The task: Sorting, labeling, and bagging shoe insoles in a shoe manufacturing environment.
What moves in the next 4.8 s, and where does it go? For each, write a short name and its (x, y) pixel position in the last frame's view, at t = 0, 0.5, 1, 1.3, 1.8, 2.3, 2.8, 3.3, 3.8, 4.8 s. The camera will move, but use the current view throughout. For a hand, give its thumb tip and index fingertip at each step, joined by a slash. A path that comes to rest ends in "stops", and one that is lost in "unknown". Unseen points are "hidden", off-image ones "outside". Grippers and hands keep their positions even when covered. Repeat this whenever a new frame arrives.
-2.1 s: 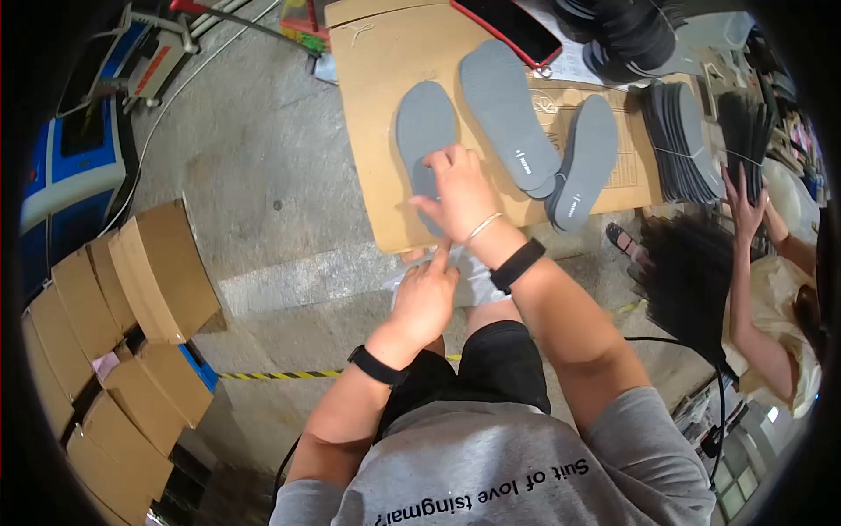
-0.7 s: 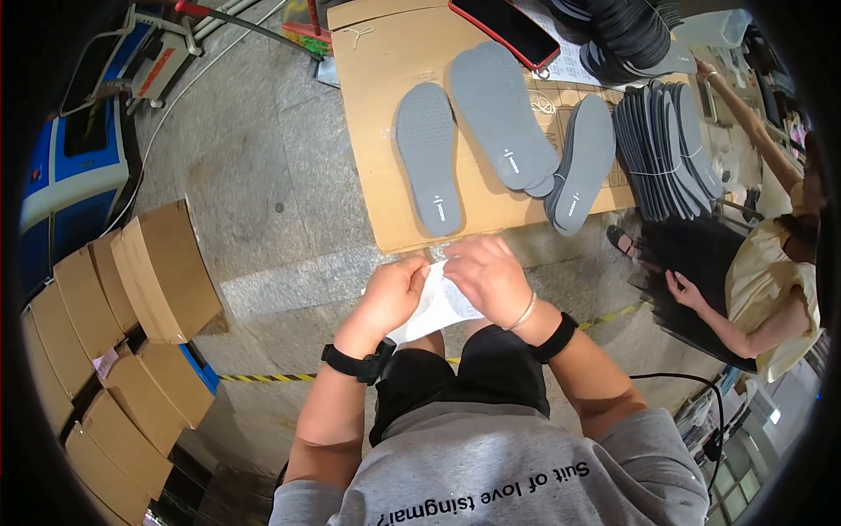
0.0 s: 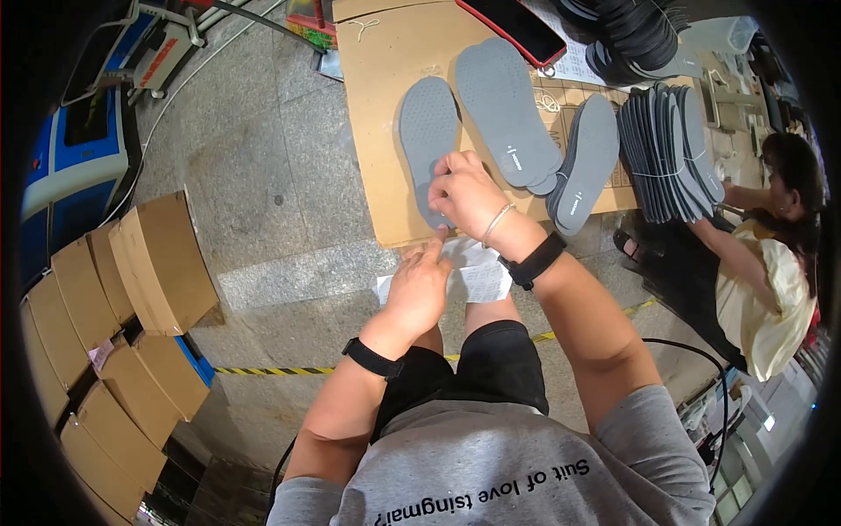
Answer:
white label sheet: (467, 274) (424, 272) (460, 286) (440, 288) (429, 300) (454, 280) (419, 264) (437, 276) (449, 285) (435, 283)
gray insole: (430, 147) (431, 144) (482, 99) (506, 108) (506, 108) (506, 108) (506, 108) (506, 108) hidden hidden
gray insole: hidden hidden (431, 148) (431, 148) (431, 148) (431, 148) (431, 148) (430, 146) (493, 101) (498, 105)
left hand: (441, 275)/(442, 270) (440, 276)/(442, 271) (429, 291)/(434, 285) (418, 272)/(420, 265) (429, 267)/(429, 266) (447, 273)/(448, 266) (444, 275)/(442, 271) (443, 276)/(445, 272) (431, 281)/(432, 277) (431, 267)/(436, 259)
right hand: (439, 206)/(438, 199) (432, 201)/(434, 168) (479, 164)/(494, 125) (463, 270)/(459, 254) (459, 271)/(451, 262) (442, 200)/(442, 194) (436, 203)/(439, 199) (431, 198)/(431, 166) (481, 181)/(490, 143) (455, 205)/(458, 199)

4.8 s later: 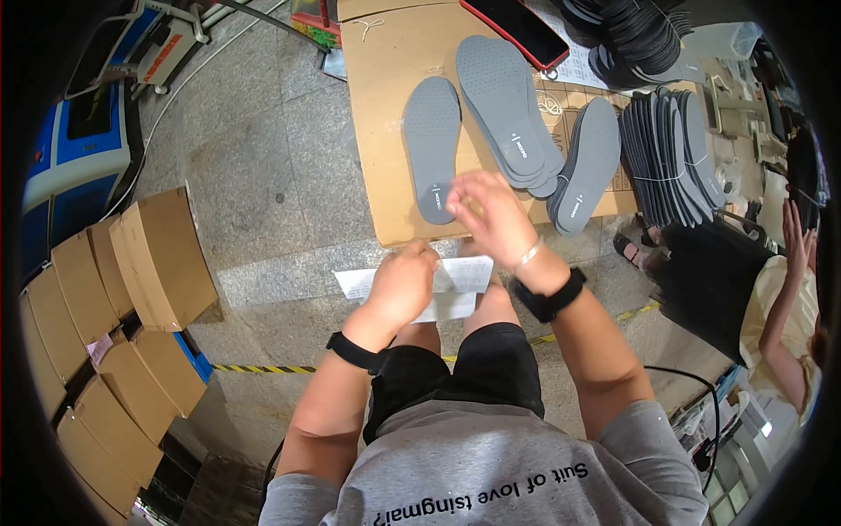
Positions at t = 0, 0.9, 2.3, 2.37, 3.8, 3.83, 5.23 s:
white label sheet: (434, 284) (427, 279) (423, 290) (422, 287) (400, 282) (391, 281) (421, 306)
left hand: (430, 268)/(435, 260) (438, 271)/(437, 264) (428, 255)/(426, 257) (427, 254)/(424, 257) (438, 265)/(439, 261) (438, 267)/(439, 263) (415, 290)/(414, 287)
right hand: (455, 206)/(458, 200) (433, 203)/(435, 195) (455, 257)/(448, 246) (458, 259)/(450, 250) (425, 187)/(434, 145) (424, 188)/(435, 144) (482, 162)/(508, 137)

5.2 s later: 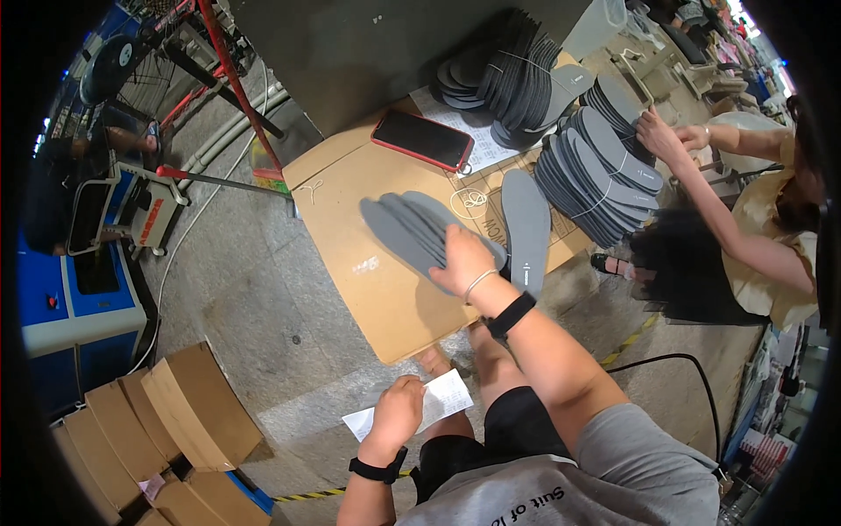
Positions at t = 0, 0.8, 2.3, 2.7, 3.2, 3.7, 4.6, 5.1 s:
white label sheet: (423, 402) (415, 367) (406, 239) stops
stack of gray insoles: (427, 239) (449, 234) (533, 296) (487, 263) (461, 249) (476, 242) (397, 320) (376, 336)
white rubber band: hidden hidden hidden hidden hidden hidden (472, 349) (495, 380)
left hand: (422, 390)/(421, 388) (390, 345)/(389, 343) (490, 280)/(477, 249) (460, 278)/(458, 235) (487, 296)/(443, 236) (495, 280)/(457, 234) (337, 331)/(397, 287) (363, 365)/(377, 320)
right hand: (439, 269)/(451, 240) (461, 273)/(477, 244) (580, 283)/(560, 251) (520, 274)/(499, 255) (500, 263)/(487, 247) (521, 226)/(525, 188) (491, 350)/(484, 337) (537, 393)/(538, 389)

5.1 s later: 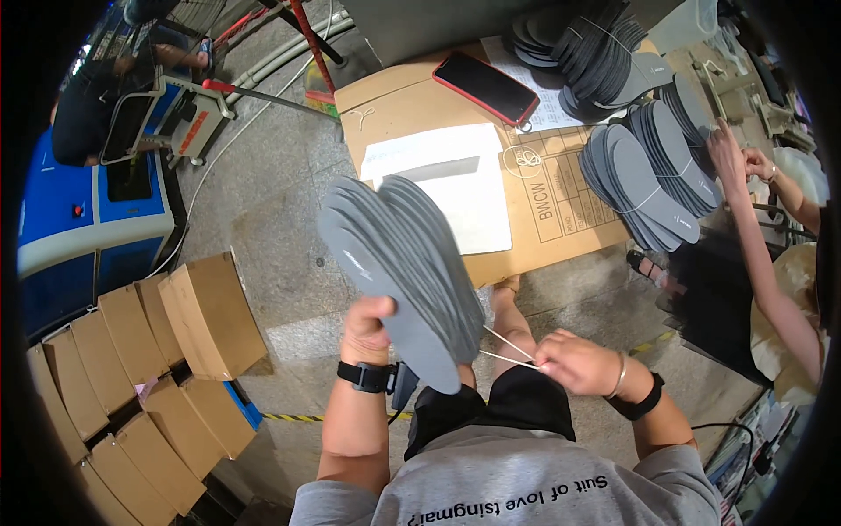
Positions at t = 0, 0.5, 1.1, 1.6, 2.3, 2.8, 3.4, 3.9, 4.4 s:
stack of gray insoles: (401, 274) (488, 333) (428, 331) (380, 360) (429, 311) (531, 141) (540, 16) (588, 20) (579, 17)
bundle of gray insoles: (635, 188) (635, 188) (635, 188) (635, 188) (635, 188) (635, 188) (635, 188) (635, 188) (618, 185)
white rubber band: (507, 347) hidden hidden hidden (431, 360) (480, 161) (492, 49) (553, 44) (542, 37)
banded bundle of dark gray insoles: (605, 55) (605, 55) (605, 55) (605, 55) (605, 55) (605, 55) (590, 54) (628, 56) (633, 63)
left hand: (381, 300)/(406, 258) (466, 380)/(488, 339) (399, 394)/(432, 315) (346, 414)/(386, 309) (422, 340)/(438, 280) (537, 190)/(489, 107) (541, 59)/outside (584, 54)/outside (606, 203)/(581, 197)
right hand: (544, 373)/(546, 369) (555, 194)/(548, 187) (558, 265)/(559, 255) (479, 233)/(469, 211) (496, 438)/(471, 409) (606, 210)/(601, 187) (592, 75)/(595, 78) (625, 78)/(630, 77) (626, 221)/(640, 170)

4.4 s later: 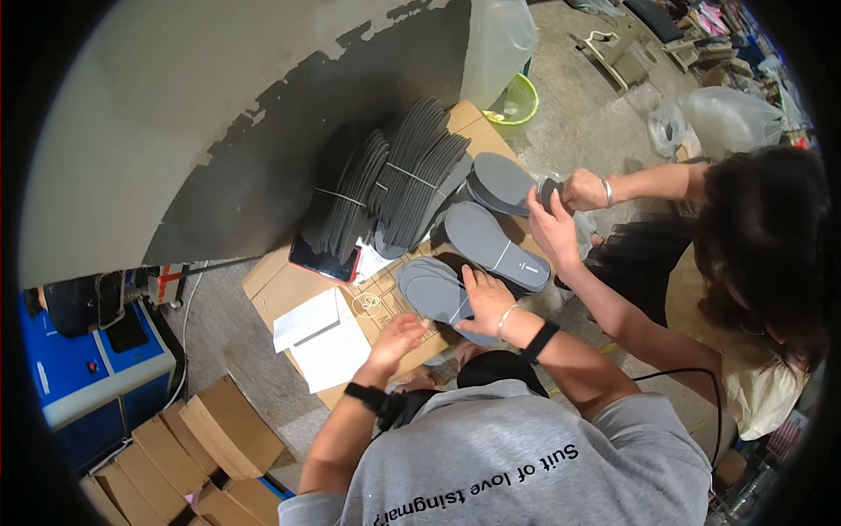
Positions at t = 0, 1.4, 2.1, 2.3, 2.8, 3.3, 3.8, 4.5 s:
bundle of gray insoles: (440, 297) (283, 429) (272, 431) (272, 427) (284, 425) (290, 427) (278, 434) (277, 455)
left hand: (427, 322)/(417, 314) (279, 431)/(278, 396) (267, 435)/(272, 404) (267, 430)/(268, 399) (279, 439)/(272, 398) (281, 428)/(280, 391) (270, 429)/(267, 392) (275, 433)/(272, 392)
right hand: (462, 319)/(466, 267) (322, 433)/(308, 387) (304, 430)/(290, 391) (306, 430)/(291, 387) (335, 414)/(310, 370) (330, 434)/(305, 376) (327, 451)/(298, 387) (329, 487)/(287, 439)

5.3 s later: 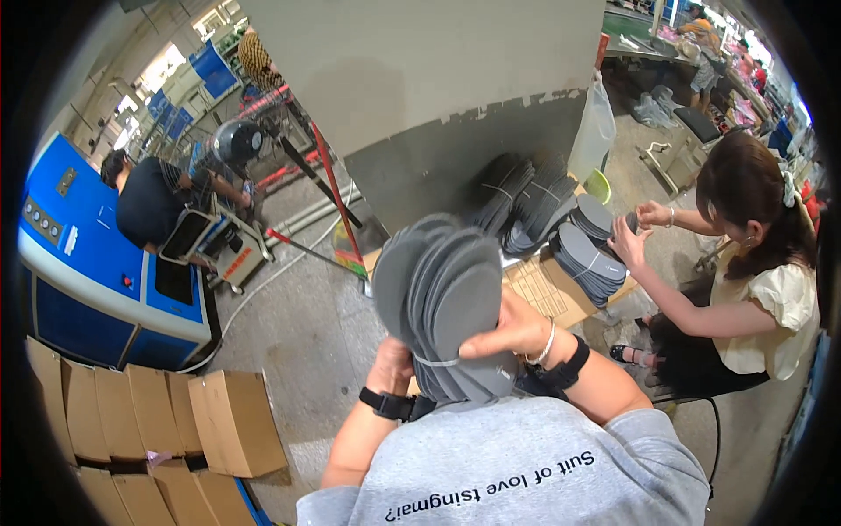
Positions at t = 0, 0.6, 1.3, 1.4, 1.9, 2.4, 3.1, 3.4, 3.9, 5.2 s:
white label sheet: (391, 311) (391, 311) (391, 311) (391, 311) (391, 311) (437, 322) (489, 290) (453, 311) (430, 333) (504, 370)
bundle of gray insoles: (443, 309) (488, 271) (601, 283) (592, 284) (487, 309) (386, 365) (437, 340) (420, 311) stops
small banded stack of gray insoles: hidden hidden (531, 319) (543, 307) (540, 284) stops
left hand: (413, 315)/(431, 292) (424, 316)/(443, 312) (530, 333)/(524, 332) (542, 328)/(534, 325) (471, 337)/(467, 328) (389, 377)/(384, 370) (441, 348)/(424, 343) (405, 341)/(403, 335) (383, 349)/(363, 319) (441, 409)/(413, 357)
right hand: (467, 354)/(443, 296) (485, 285)/(489, 246) (595, 293)/(601, 274) (591, 294)/(594, 275) (487, 322)/(482, 313) (462, 291)/(468, 293) (560, 296)/(552, 283) (527, 308)/(517, 296) (496, 328)/(494, 307) (584, 376)/(592, 316)

